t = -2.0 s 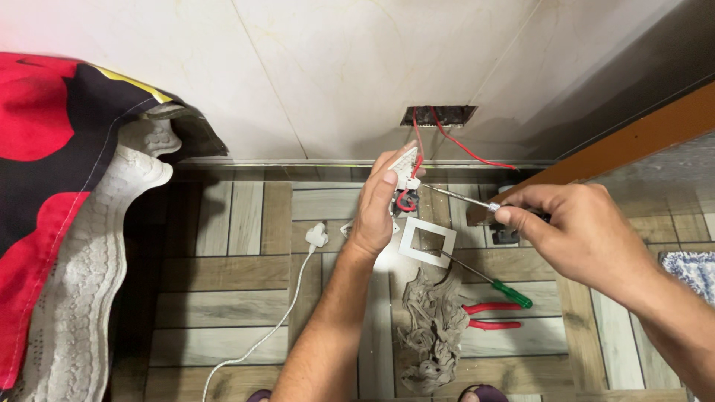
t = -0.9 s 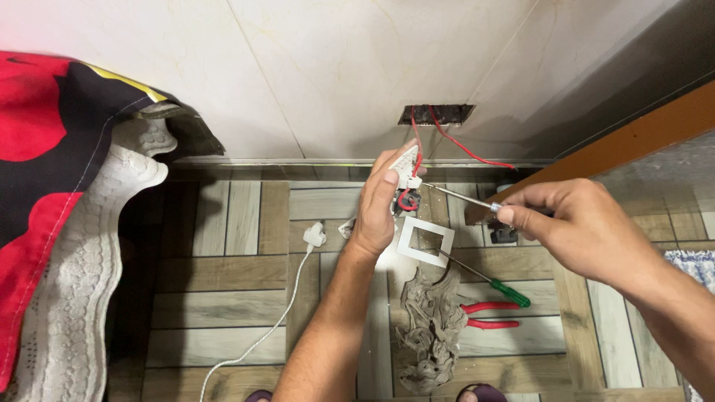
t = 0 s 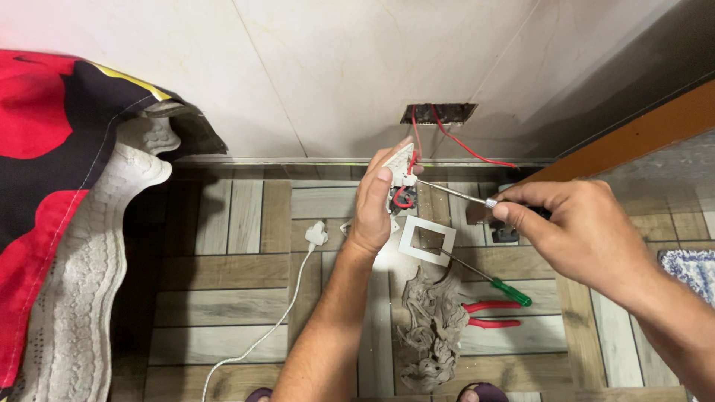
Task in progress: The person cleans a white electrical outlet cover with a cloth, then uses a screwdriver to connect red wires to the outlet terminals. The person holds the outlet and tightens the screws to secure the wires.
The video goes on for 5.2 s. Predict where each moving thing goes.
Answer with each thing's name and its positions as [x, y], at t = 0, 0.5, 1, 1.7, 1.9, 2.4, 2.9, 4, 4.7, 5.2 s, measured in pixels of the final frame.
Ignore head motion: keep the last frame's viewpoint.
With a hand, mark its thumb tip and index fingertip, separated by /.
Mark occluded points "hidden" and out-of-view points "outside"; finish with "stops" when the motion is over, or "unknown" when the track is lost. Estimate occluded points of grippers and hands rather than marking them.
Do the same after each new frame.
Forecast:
white electrical outlet: [402, 176] [399, 173] [402, 176] [398, 174] [399, 175] [402, 176] [403, 177] [384, 181] stops
dark green screwdriver with metal collar: [490, 203] [486, 201] [490, 203] [486, 198] [488, 199] [491, 198] [501, 194] [495, 205] [486, 234] [472, 262]
left hand: [384, 168]/[410, 141] [387, 173]/[404, 140] [390, 174]/[410, 143] [387, 173]/[407, 143] [388, 173]/[408, 143] [392, 173]/[410, 142] [390, 172]/[409, 144] [356, 170]/[381, 161] [361, 177]/[399, 157] [357, 178]/[390, 163]
right hand: [496, 206]/[502, 200] [492, 219]/[499, 197] [496, 207]/[503, 205] [497, 217]/[508, 197] [498, 213]/[506, 193] [500, 205]/[509, 197] [506, 203]/[520, 192] [491, 205]/[492, 196] [480, 244]/[476, 239] [475, 269]/[475, 267]

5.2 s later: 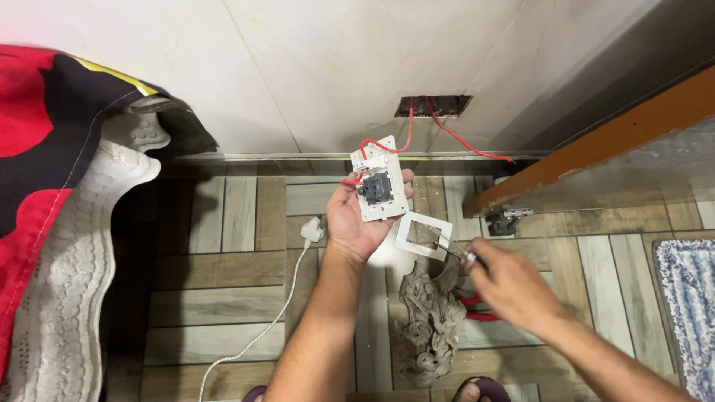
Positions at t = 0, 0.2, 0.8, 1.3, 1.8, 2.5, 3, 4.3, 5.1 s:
dark green screwdriver with metal collar: [469, 257] [442, 290] [423, 327] [433, 318] stops
red wire: [460, 140] [460, 140] [460, 140] [460, 140] [449, 133] [427, 158] [416, 156] stops
left hand: [354, 175]/[386, 159] [355, 175]/[389, 158] [353, 176]/[387, 160] [355, 175]/[394, 159] [347, 167]/[389, 156] [339, 169]/[365, 158] [340, 172]/[362, 163] [350, 174]/[373, 165] [354, 175]/[377, 166]
right hand: [472, 264]/[472, 262] [453, 300]/[445, 287] [445, 330]/[433, 316] [448, 265]/[449, 256] [478, 154]/[482, 153] [442, 178]/[443, 183] [425, 178]/[424, 186] [416, 168]/[414, 174] [416, 174]/[413, 179]

